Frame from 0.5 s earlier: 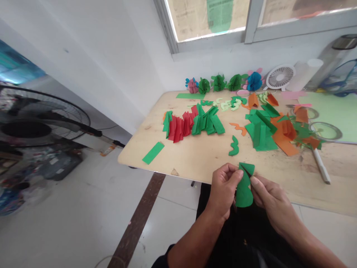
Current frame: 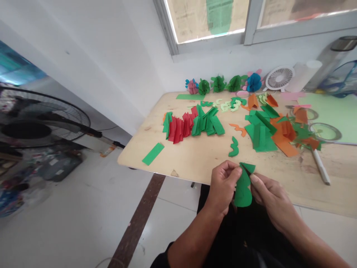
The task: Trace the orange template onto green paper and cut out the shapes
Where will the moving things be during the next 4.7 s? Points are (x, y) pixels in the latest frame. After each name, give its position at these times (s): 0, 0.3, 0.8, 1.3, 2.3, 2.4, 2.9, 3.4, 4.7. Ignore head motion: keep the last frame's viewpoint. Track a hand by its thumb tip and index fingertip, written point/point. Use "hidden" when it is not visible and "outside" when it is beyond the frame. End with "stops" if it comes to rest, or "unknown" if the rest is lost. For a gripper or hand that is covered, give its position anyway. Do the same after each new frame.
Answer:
small scissors: (249, 174) (248, 171) (259, 157) (272, 152) (259, 152) (259, 161) (250, 173) (250, 171) (249, 168)
green paper shape: (243, 187) (243, 184) (253, 169) (257, 160) (234, 159) (231, 156) (234, 156) stops
left hand: (246, 168)/(242, 175) (245, 165)/(241, 172) (257, 150)/(251, 156) (259, 142)/(253, 149) (236, 158)/(234, 159) (231, 156)/(230, 156) (236, 155)/(236, 155) (236, 154)/(236, 155) (237, 152)/(237, 155)
right hand: (250, 175)/(259, 196) (249, 171)/(255, 190) (260, 157)/(266, 176) (274, 148)/(274, 166) (260, 151)/(254, 161) (262, 158)/(253, 168) (251, 169)/(244, 180) (251, 166)/(246, 181) (250, 165)/(246, 181)

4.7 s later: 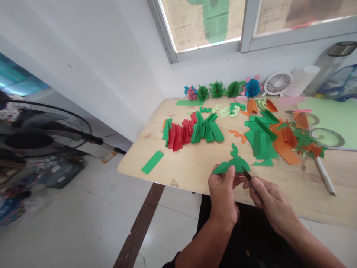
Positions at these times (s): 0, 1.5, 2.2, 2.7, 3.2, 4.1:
small scissors: (249, 179) (247, 178) (249, 177) (248, 177) (249, 179) (258, 158)
green paper shape: (233, 166) (232, 167) (234, 167) (234, 167) (231, 165) (240, 169)
left hand: (236, 164)/(237, 166) (234, 165)/(233, 166) (237, 166)/(236, 166) (237, 165)/(236, 165) (232, 164)/(231, 163) (237, 172)/(235, 177)
right hand: (250, 177)/(247, 192) (251, 177)/(246, 194) (251, 176)/(247, 192) (251, 175)/(246, 192) (254, 181)/(248, 197) (252, 162)/(253, 170)

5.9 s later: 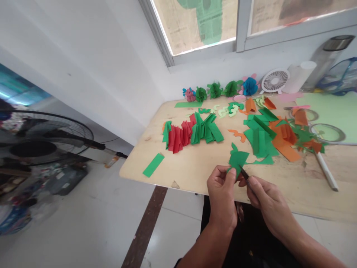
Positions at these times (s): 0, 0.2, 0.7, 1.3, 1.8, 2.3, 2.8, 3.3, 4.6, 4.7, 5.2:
green paper shape: (237, 162) (237, 162) (237, 166) (236, 167) (237, 168) (238, 170) (238, 173) (239, 177) (241, 177) (240, 177) (237, 174)
right hand: (248, 177)/(240, 187) (248, 177)/(240, 187) (247, 178)/(240, 189) (247, 179)/(240, 187) (247, 179)/(241, 189) (248, 179)/(249, 196) (247, 180)/(248, 195) (246, 179)/(255, 199) (243, 177)/(237, 184) (243, 178)/(236, 180) (245, 178)/(248, 196)

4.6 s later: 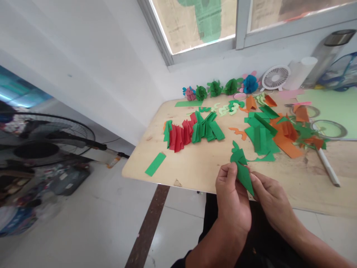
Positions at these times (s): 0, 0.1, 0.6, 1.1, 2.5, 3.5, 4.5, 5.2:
small scissors: (249, 172) (249, 172) (247, 173) (255, 173) (252, 179) (250, 177) (248, 178) (248, 180)
green paper shape: (243, 174) (243, 174) (239, 171) (240, 166) (242, 160) (248, 161) (246, 163) (242, 168)
left hand: (236, 164)/(235, 170) (237, 165)/(235, 170) (233, 162)/(231, 166) (234, 162)/(234, 168) (239, 168)/(234, 170) (243, 168)/(237, 171) (243, 168)/(237, 171) (238, 172)/(234, 175)
right hand: (245, 174)/(239, 181) (245, 175)/(238, 177) (247, 175)/(250, 193) (243, 177)/(247, 183) (256, 181)/(251, 193) (252, 176)/(248, 192) (251, 179)/(249, 194) (249, 182)/(247, 197)

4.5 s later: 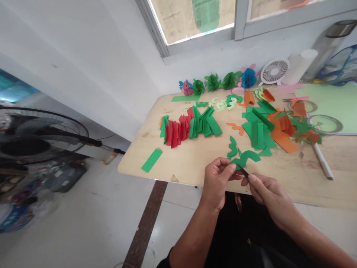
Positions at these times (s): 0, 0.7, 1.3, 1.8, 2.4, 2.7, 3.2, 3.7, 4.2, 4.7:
small scissors: (245, 173) (244, 175) (245, 174) (247, 173) (246, 172) (247, 172) (247, 173) (247, 173) (247, 174) (256, 168)
green paper shape: (243, 158) (239, 164) (231, 153) (236, 157) (236, 156) (236, 157) (236, 158) (236, 157) (236, 157) (240, 161)
left hand: (240, 163)/(233, 167) (235, 168)/(231, 170) (231, 163)/(226, 166) (239, 167)/(235, 170) (238, 166)/(235, 169) (238, 166)/(235, 169) (238, 166)/(233, 168) (239, 166)/(234, 169) (238, 166)/(234, 170) (244, 172)/(240, 176)
right hand: (248, 174)/(245, 189) (246, 177)/(244, 192) (249, 175)/(245, 190) (249, 174)/(253, 195) (248, 174)/(259, 197) (248, 173)/(246, 187) (247, 174)/(243, 187) (248, 174)/(246, 189) (248, 175)/(244, 188) (246, 171)/(247, 176)

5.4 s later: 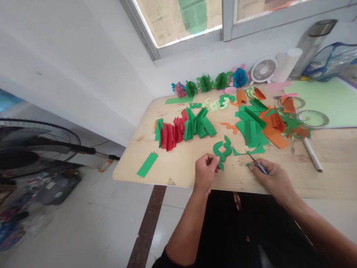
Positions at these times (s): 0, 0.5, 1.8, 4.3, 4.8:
small scissors: (258, 164) (250, 156) (296, 166) hidden hidden
green paper offcut: (258, 150) (258, 150) (273, 153) hidden hidden
left hand: (220, 156)/(220, 162) (224, 162)/(228, 161) (248, 158)/(253, 159) (215, 147)/(217, 147) (147, 167)/(141, 166)
right hand: (248, 166)/(251, 173) (249, 158)/(247, 153) (288, 163)/(281, 162) unknown

